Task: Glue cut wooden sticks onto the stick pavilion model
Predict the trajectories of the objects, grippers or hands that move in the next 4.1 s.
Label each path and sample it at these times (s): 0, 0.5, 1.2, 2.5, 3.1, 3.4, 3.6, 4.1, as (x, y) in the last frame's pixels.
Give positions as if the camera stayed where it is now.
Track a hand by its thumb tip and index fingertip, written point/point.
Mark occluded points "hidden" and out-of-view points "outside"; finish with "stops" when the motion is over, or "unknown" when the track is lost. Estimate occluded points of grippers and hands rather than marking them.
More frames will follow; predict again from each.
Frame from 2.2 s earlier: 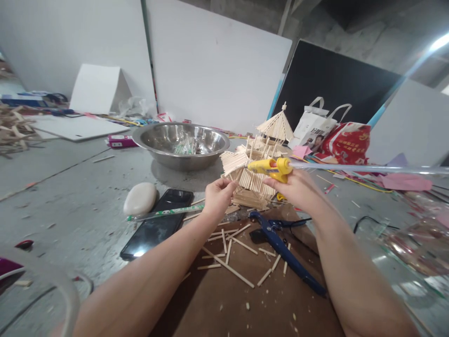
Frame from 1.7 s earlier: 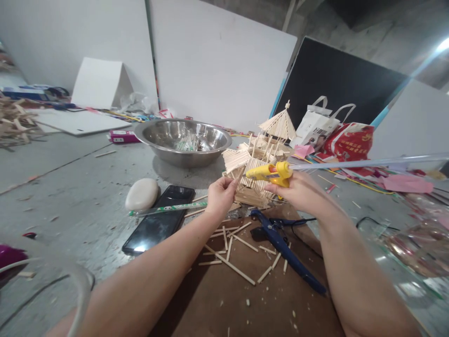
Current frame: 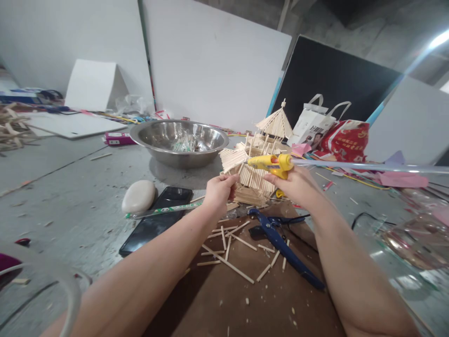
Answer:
yellow hot glue gun: (274, 163) (272, 164) (273, 162) (308, 149) (321, 179) (318, 193) (314, 196) (307, 196)
left hand: (240, 176)/(234, 184) (242, 176)/(237, 182) (241, 180)/(239, 187) (238, 186)/(239, 186) (229, 211)/(233, 207) (227, 212)/(231, 210) (221, 211)/(223, 211) (218, 221)/(218, 222)
right hand: (265, 176)/(267, 169) (265, 176)/(265, 170) (267, 175)/(267, 168) (298, 161)/(300, 169) (319, 178)/(318, 187) (313, 191)/(314, 200) (309, 196)/(310, 205) (311, 196)/(315, 208)

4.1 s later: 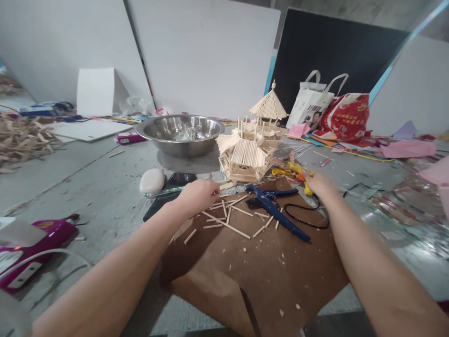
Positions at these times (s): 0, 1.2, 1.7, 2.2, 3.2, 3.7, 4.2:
left hand: (216, 195)/(217, 197) (221, 192)/(226, 192) (217, 186)/(221, 187) (229, 188)/(227, 190) (231, 158)/(231, 164) stops
right hand: (302, 171)/(309, 182) (302, 171)/(306, 176) (302, 172)/(304, 176) stops

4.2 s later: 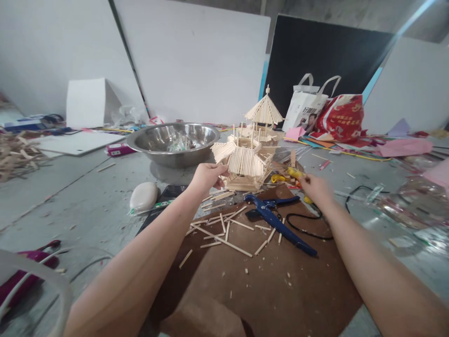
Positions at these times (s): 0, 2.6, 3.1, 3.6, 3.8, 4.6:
yellow hot glue gun: (297, 175) (319, 136) (276, 136) (258, 151) (257, 152) (255, 155)
right hand: (299, 177)/(302, 182) (316, 143)/(314, 148) (267, 149)/(267, 151) (251, 163)/(254, 155) (249, 163)/(254, 156) (248, 166)/(253, 162)

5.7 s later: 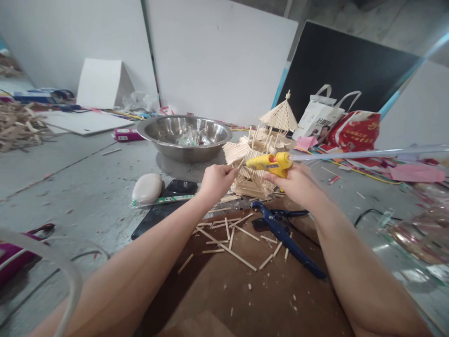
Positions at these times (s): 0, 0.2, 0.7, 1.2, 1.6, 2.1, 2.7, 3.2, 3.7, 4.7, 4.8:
yellow hot glue gun: (272, 162) (276, 159) (273, 158) (273, 158) (274, 158) (287, 153) (319, 140) (315, 142) (307, 147) (302, 148) (302, 148)
short wooden stick: (266, 262) (266, 262) (266, 262) (266, 262) (266, 262) (266, 262) (266, 262) (266, 262) (255, 223) (239, 162) (240, 162)
left hand: (237, 171)/(235, 181) (237, 171)/(236, 180) (240, 170)/(238, 179) (239, 171)/(238, 179) (238, 170)/(238, 179) (235, 172)/(235, 180) (256, 232)/(259, 237) (244, 218)/(242, 222) (266, 272)/(265, 269) (240, 166)/(234, 177) (241, 166)/(235, 177)
right hand: (264, 175)/(267, 169) (267, 172)/(270, 165) (266, 170)/(269, 164) (265, 170)/(267, 167) (266, 170)/(268, 166) (277, 163)/(280, 160) (308, 152)/(305, 151) (302, 154)/(300, 153) (297, 157)/(296, 155) (291, 160)/(292, 156) (291, 160)/(291, 156)

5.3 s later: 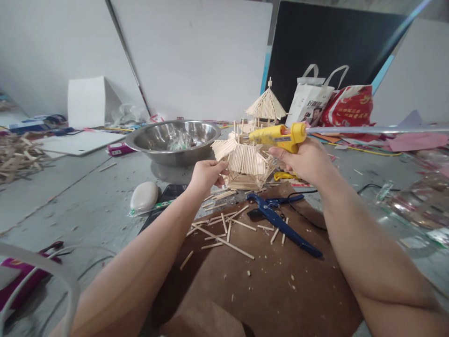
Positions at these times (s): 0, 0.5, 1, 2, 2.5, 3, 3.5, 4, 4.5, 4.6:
yellow hot glue gun: (281, 137) (264, 145) (256, 149) (255, 153) (253, 155) (259, 148) stops
right hand: (271, 149)/(273, 144) (257, 159)/(260, 151) (252, 162)/(253, 157) (248, 165)/(253, 159) (248, 169)/(251, 163) (251, 162)/(255, 155) stops

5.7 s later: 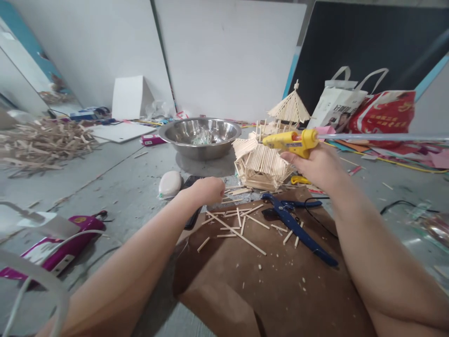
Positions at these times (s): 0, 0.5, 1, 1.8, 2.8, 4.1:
yellow hot glue gun: (293, 141) (292, 143) (292, 142) (292, 141) (289, 142) (284, 146)
short wooden stick: hidden hidden (228, 192) (242, 159) (248, 155) (247, 155)
left hand: (218, 199)/(220, 202) (220, 199)/(220, 200) (220, 200)/(220, 202) (242, 165)/(242, 168) (249, 158)/(241, 170) (246, 159)/(242, 170)
right hand: (282, 154)/(288, 146) (282, 155)/(287, 147) (283, 155)/(288, 145) (284, 152)/(288, 144) (280, 156)/(282, 147) (275, 158)/(278, 153)

